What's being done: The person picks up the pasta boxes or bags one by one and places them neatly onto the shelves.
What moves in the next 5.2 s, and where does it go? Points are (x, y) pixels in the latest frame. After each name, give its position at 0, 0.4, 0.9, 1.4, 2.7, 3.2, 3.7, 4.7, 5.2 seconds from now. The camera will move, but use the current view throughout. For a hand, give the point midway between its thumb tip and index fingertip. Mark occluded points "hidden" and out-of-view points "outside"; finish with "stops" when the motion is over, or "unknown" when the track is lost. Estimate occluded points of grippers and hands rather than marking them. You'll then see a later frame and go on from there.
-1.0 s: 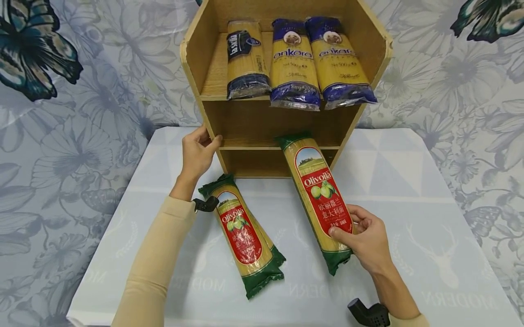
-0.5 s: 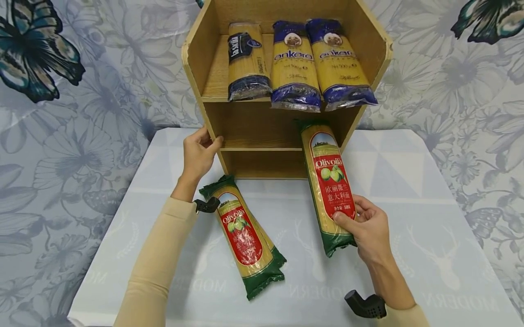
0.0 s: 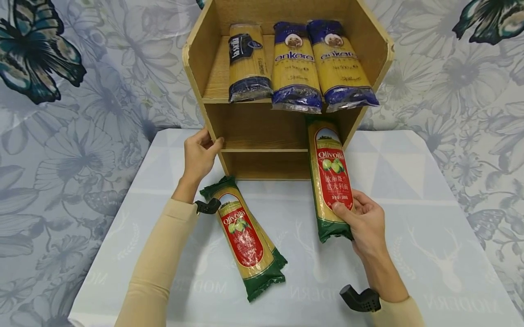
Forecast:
green Olivoila spaghetti bag: (331, 175) (327, 165) (327, 155) (325, 146) (325, 145) (324, 145) (324, 145) (323, 139) (321, 129)
right hand: (338, 197) (333, 184) (334, 173) (333, 162) (339, 185) (341, 194) (343, 209) (324, 200) (322, 186)

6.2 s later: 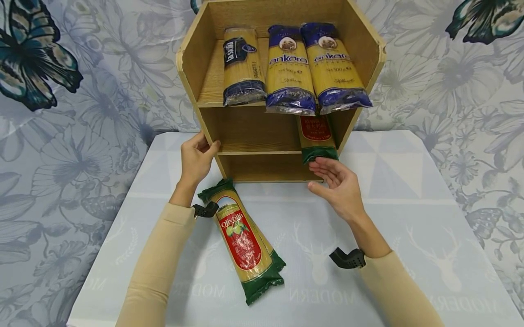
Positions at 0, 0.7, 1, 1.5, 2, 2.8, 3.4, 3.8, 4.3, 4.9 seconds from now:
green Olivoila spaghetti bag: (241, 241) (241, 241) (241, 241) (241, 241) (241, 241) (239, 241) (240, 239) (245, 235) (254, 229) (261, 229)
right hand: (312, 172) (312, 172) (316, 178) (305, 195) (272, 222) (242, 242) (247, 247) (252, 247) (265, 245) (272, 244)

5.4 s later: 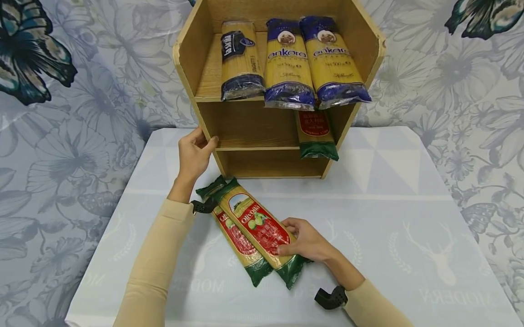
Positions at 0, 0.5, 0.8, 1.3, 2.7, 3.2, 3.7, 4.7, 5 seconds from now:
green Olivoila spaghetti bag: (263, 230) (270, 229) (275, 225) (287, 218) (283, 174) (281, 159) (281, 153) (279, 150) (278, 141)
right hand: (275, 242) (282, 242) (288, 241) (299, 237) (288, 191) (286, 175) (286, 169) (289, 179) (289, 170)

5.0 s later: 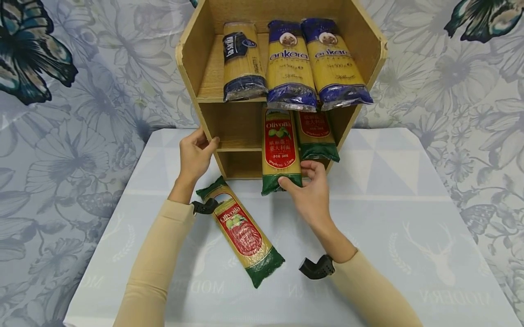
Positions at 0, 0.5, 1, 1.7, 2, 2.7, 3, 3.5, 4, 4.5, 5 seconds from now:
green Olivoila spaghetti bag: (280, 142) (278, 137) (279, 138) (280, 135) (280, 131) (279, 121) stops
right hand: (291, 171) (289, 171) (284, 200) (275, 193) (276, 187) (275, 170) (275, 166) (274, 167) (274, 176) (274, 192) (265, 206)

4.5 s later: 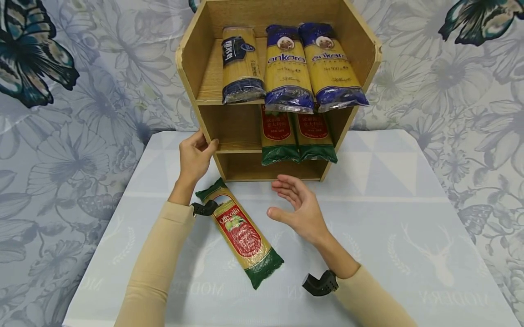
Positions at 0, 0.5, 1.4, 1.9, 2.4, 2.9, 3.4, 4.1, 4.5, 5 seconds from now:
green Olivoila spaghetti bag: (240, 233) (240, 233) (239, 232) (239, 232) (240, 230) (242, 231) (251, 232) (261, 227) (262, 219) (255, 210)
right hand: (272, 193) (264, 206) (250, 241) (250, 244) (250, 250) (249, 250) (258, 248) (269, 248) (270, 241) (259, 231)

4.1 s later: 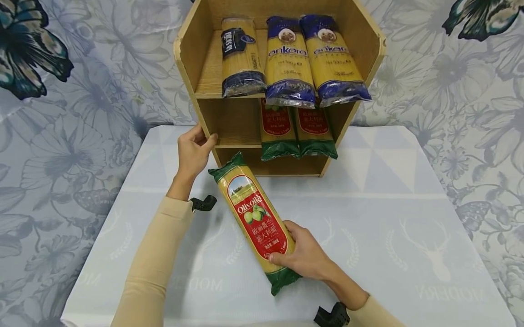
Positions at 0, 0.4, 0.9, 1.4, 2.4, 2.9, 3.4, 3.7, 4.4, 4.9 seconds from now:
green Olivoila spaghetti bag: (260, 223) (261, 216) (255, 207) (250, 203) (245, 171) (243, 157) (241, 157) (241, 156) (239, 142) (239, 133)
right hand: (268, 244) (269, 238) (259, 228) (251, 224) (241, 190) (239, 176) (246, 188) (247, 189) (245, 172) (247, 168)

